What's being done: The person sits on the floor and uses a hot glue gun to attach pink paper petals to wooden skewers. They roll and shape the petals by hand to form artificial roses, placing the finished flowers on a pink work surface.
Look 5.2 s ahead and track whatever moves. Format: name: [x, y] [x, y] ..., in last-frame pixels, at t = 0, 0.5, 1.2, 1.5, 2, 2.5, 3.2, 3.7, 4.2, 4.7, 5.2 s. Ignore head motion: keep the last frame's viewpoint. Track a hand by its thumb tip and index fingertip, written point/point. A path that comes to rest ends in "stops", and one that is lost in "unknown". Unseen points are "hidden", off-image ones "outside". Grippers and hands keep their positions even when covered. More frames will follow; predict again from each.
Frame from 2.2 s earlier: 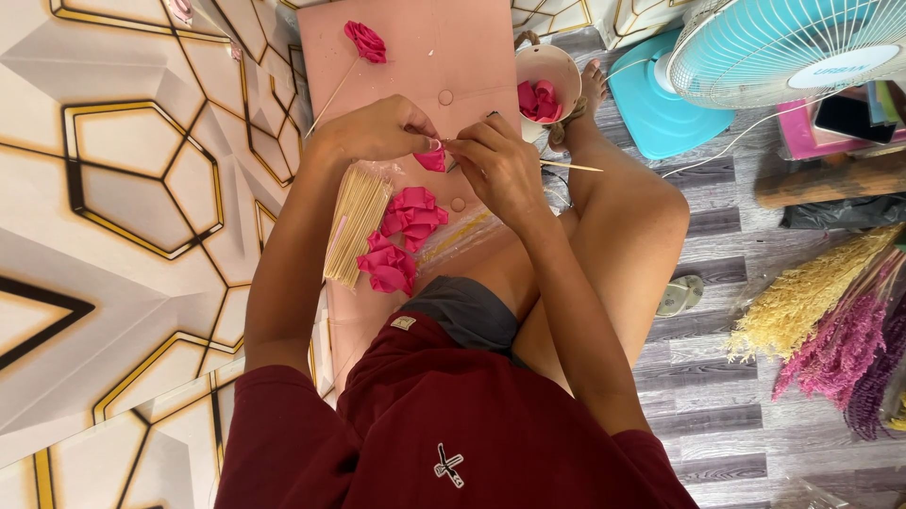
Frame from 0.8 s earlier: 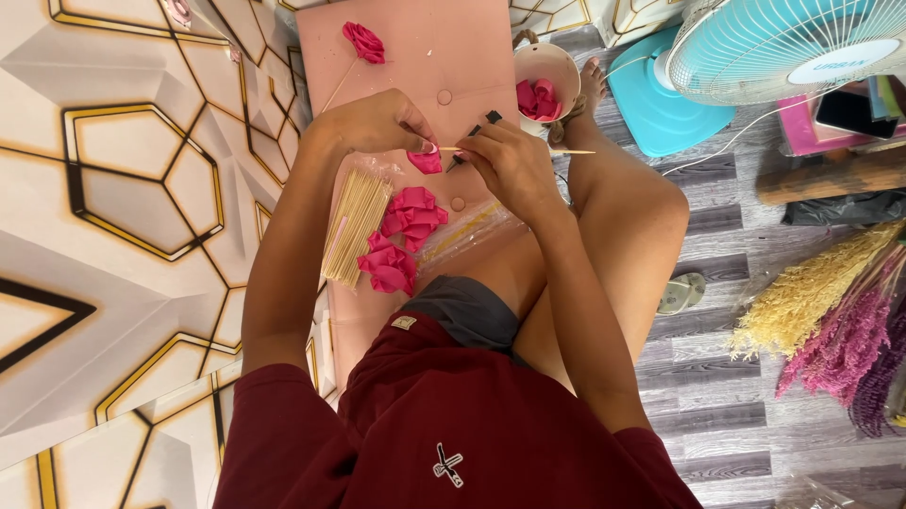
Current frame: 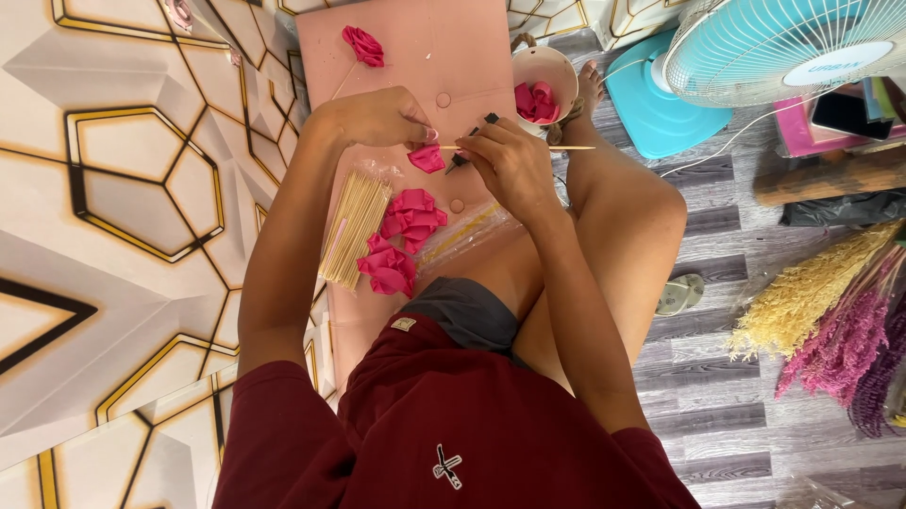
rolled pink petal: [426, 158] [425, 156] [427, 157] [428, 154] [448, 133] [448, 131] [437, 127] [433, 127] [430, 115] [438, 110] [467, 104]
left hand: [431, 138]/[398, 143] [436, 136]/[404, 143] [435, 140]/[404, 132] [435, 143]/[411, 139] [433, 150]/[441, 123] [443, 130]/[448, 117] [449, 129]/[446, 119] [445, 131]/[443, 119] [450, 127]/[446, 114] [460, 123]/[457, 107] [486, 122]/[487, 114]
right hand: [461, 147]/[459, 144] [461, 146]/[462, 144] [463, 148]/[466, 150] [469, 145]/[472, 154] [478, 137]/[484, 144] [478, 133]/[482, 136] [472, 132]/[477, 134] [470, 131]/[473, 132] [472, 127]/[471, 128] [479, 128]/[482, 130] [497, 130]/[506, 142]

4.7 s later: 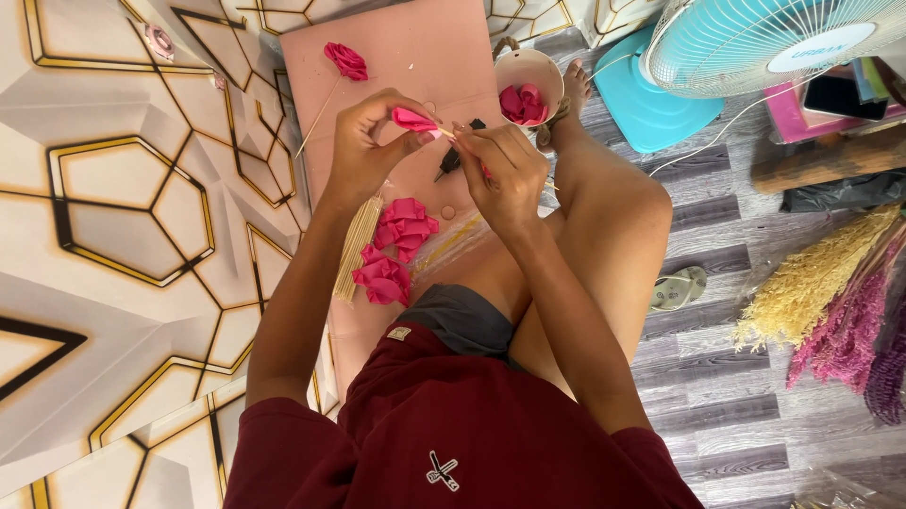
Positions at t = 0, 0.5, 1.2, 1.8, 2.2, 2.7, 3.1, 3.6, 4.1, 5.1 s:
wooden skewer: [484, 154] [493, 161] [501, 170] [500, 170] [481, 158] [473, 166] [471, 158] [471, 151] [455, 177] [450, 172]
rolled pink petal: [413, 120] [441, 112] [462, 135] [464, 128] [434, 109] [426, 121] [437, 107] [448, 102] [444, 115] [457, 134]
left hand: [436, 131]/[432, 116] [461, 130]/[461, 121] [474, 141]/[468, 143] [482, 137]/[472, 135] [453, 122]/[451, 122] [451, 130]/[439, 132] [454, 116]/[453, 111] [456, 114]/[453, 91] [452, 141]/[458, 130] [452, 143]/[454, 138]
right hand: [456, 135]/[459, 137] [472, 136]/[481, 147] [481, 142]/[491, 157] [477, 139]/[492, 157] [454, 144]/[459, 132] [446, 146]/[447, 145] [459, 138]/[459, 139] [465, 138]/[466, 140] [440, 173]/[445, 168] [450, 163]/[454, 114]

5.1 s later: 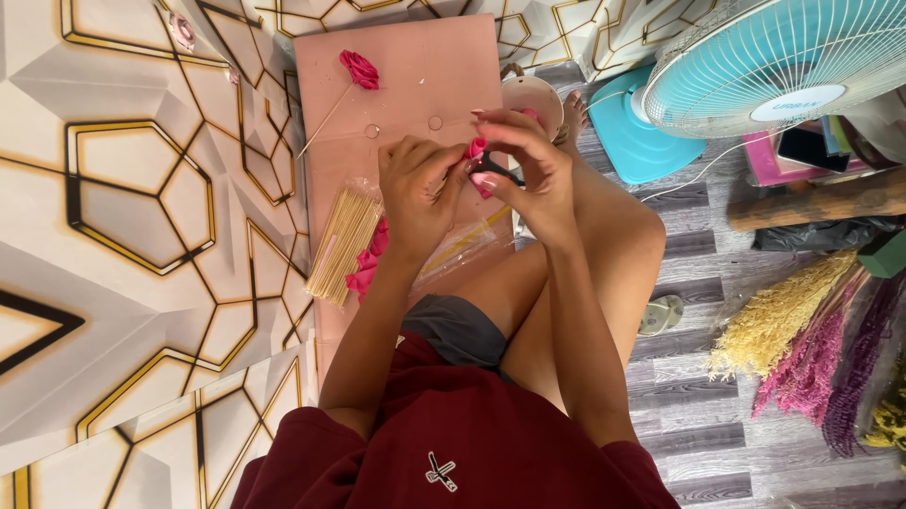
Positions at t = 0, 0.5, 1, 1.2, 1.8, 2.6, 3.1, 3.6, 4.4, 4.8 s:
wooden skewer: [467, 184] [467, 191] [464, 188] [465, 191] [451, 191] [329, 184] [285, 192] [317, 200] [312, 191] [274, 199]
rolled pink petal: [477, 148] [484, 166] [483, 156] [488, 161] [462, 162] [276, 137] [248, 132] [295, 149] [282, 135] [233, 144]
flat pink petal: hidden hidden hidden hidden hidden hidden [403, 217] [397, 173] [353, 150] [317, 158]
left hand: [470, 156]/[473, 152] [473, 171]/[475, 168] [468, 175]/[471, 173] [472, 181]/[475, 179] [462, 182]/[458, 184] [314, 163]/[325, 169] [296, 165]/[307, 182] [353, 172]/[361, 173] [349, 164]/[350, 165] [303, 168]/[314, 171]
right hand: [469, 175]/[477, 128] [466, 166]/[475, 158] [462, 168]/[468, 155] [464, 167]/[470, 160] [445, 174]/[446, 162] [421, 199]/[429, 212] [424, 220]/[406, 205] [412, 194]/[410, 184] [485, 193]/[503, 173] [485, 180]/[505, 163]

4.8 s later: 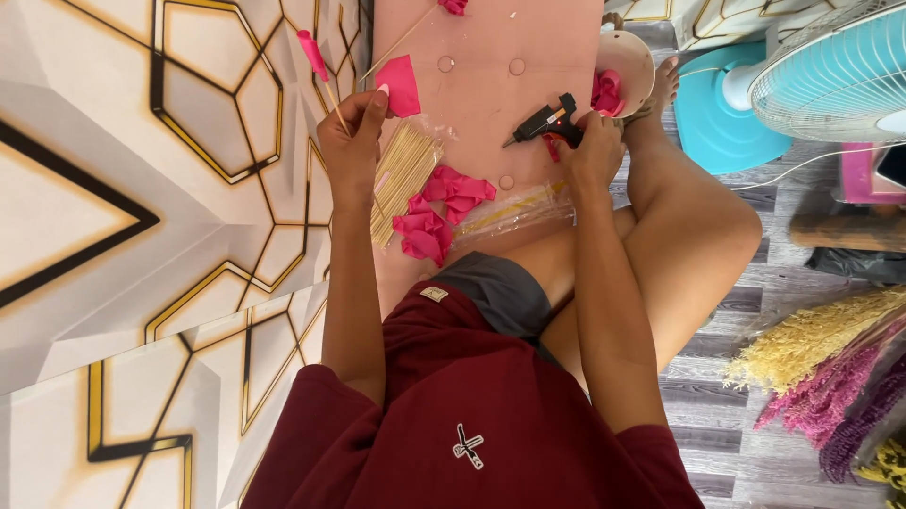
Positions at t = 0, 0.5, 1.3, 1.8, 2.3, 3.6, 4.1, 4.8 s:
wooden skewer: [344, 124] [361, 130] [421, 136] [417, 136] [415, 132] [425, 137] [433, 143] [438, 146]
rolled pink petal: [311, 54] [337, 61] [426, 71] [416, 68] [413, 65] [438, 72] [455, 79] [466, 88]
flat pink petal: [398, 86] [424, 92] [476, 100] [474, 99] [474, 98] [490, 111] [500, 120] [506, 127]
black hot glue gun: [548, 122] [544, 122] [560, 102] [561, 101] [566, 100] [590, 94] [601, 90] [615, 87]
left hand: [381, 95]/[390, 101] [411, 104]/[412, 104] [470, 112]/[472, 118] [467, 110]/[469, 118] [467, 110]/[469, 114] [474, 122]/[476, 119] [484, 128]/[487, 130] [489, 135]/[493, 136]
right hand: [553, 142]/[580, 126] [543, 145]/[571, 122] [554, 127]/[590, 102] [555, 126]/[589, 102] [561, 124]/[594, 100] [582, 117]/[613, 95] [593, 111]/[626, 91] [602, 109]/[637, 91]

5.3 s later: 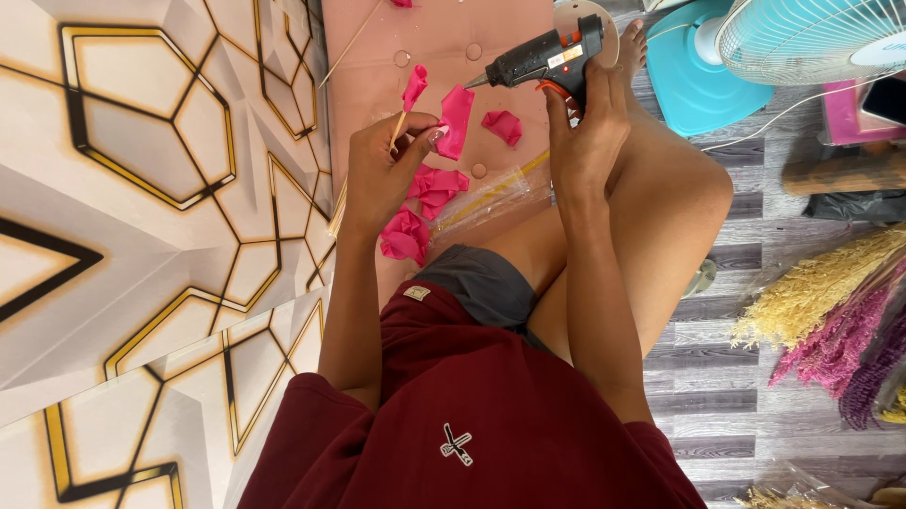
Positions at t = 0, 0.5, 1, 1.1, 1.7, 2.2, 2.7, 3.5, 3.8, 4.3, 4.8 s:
wooden skewer: [388, 148] [386, 147] [356, 146] [350, 144] [419, 160] [426, 161] [416, 153] [455, 157] [442, 156] [476, 160] [552, 106]
rolled pink petal: [415, 86] [410, 84] [360, 76] [346, 76] [391, 74] [423, 77] [394, 53] [471, 83] [453, 80] [485, 79] [576, 39]
flat pink petal: [454, 122] [450, 120] [421, 108] [415, 106] [497, 134] [510, 170] [544, 100] [534, 104] [531, 97] [591, 91] [667, 85]
black hot glue gun: [551, 59] [555, 57] [525, 92] [519, 95] [519, 110] stops
left hand: [437, 130]/[443, 130] [435, 130]/[439, 129] [405, 117]/[408, 112] [400, 116]/[401, 110] [476, 139]/[481, 132] [483, 148]/[492, 156] [403, 101]/[426, 115] [460, 116]/[483, 136] [447, 114]/[468, 133] [478, 110]/[492, 127] [564, 71]/[574, 101]
right hand: [548, 84]/[580, 63] [542, 80]/[573, 66] [515, 111]/[550, 97] [513, 113]/[546, 98] [490, 129]/[478, 123] [518, 151]/[509, 146] [572, 95]/[566, 90] [546, 99]/[551, 88] [546, 94]/[553, 84] [605, 94]/[612, 87] [683, 92]/[695, 90]

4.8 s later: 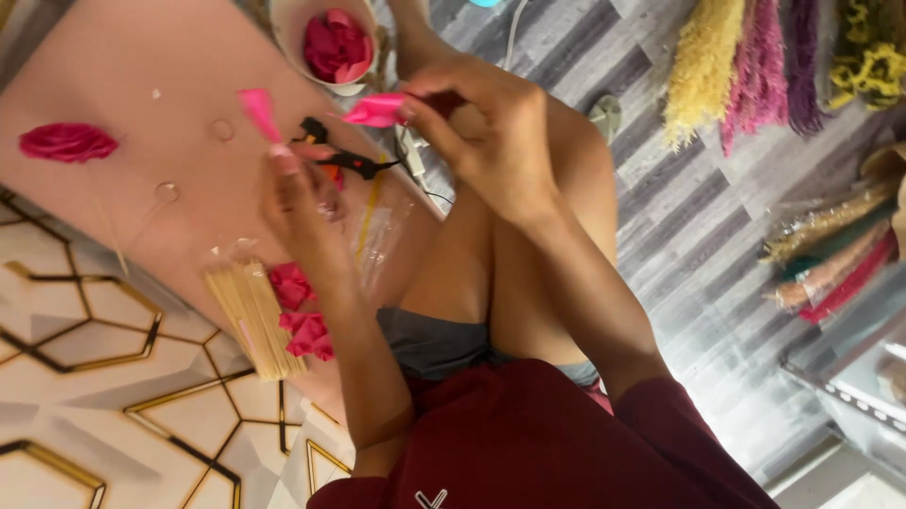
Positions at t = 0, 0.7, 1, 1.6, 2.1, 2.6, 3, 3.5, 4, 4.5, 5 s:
wooden skewer: [304, 191] [361, 182] [369, 219] [361, 206] [364, 214] [367, 215] [374, 217] [335, 245] [341, 261] [353, 250] [359, 252]
rolled pink petal: [259, 113] [352, 126] [386, 175] [401, 187] [407, 206] [405, 212] [417, 212] [378, 244] [399, 267] [428, 265] [447, 257]
flat pink petal: [377, 110] [374, 172] [388, 216] [397, 224] [388, 234] [397, 239] [399, 240] [364, 263] [381, 281] [400, 272] [434, 266]
left hand: [279, 154]/[321, 163] [360, 172]/[381, 165] [399, 237]/[389, 184] [367, 233]/[388, 183] [362, 225]/[387, 197] [370, 213]/[399, 200] [376, 224]/[401, 207] [341, 251]/[368, 226] [360, 265]/[373, 244] [383, 253]/[391, 245] [394, 271]/[399, 247]
right hand: [398, 106]/[408, 92] [393, 185]/[393, 171] [398, 237]/[413, 229] [412, 239]/[420, 238] [405, 237]/[417, 237] [414, 249]/[430, 248] [412, 253]/[429, 248] [403, 273]/[415, 262] [406, 256]/[421, 234] [427, 259]/[474, 230] [450, 259]/[475, 221]

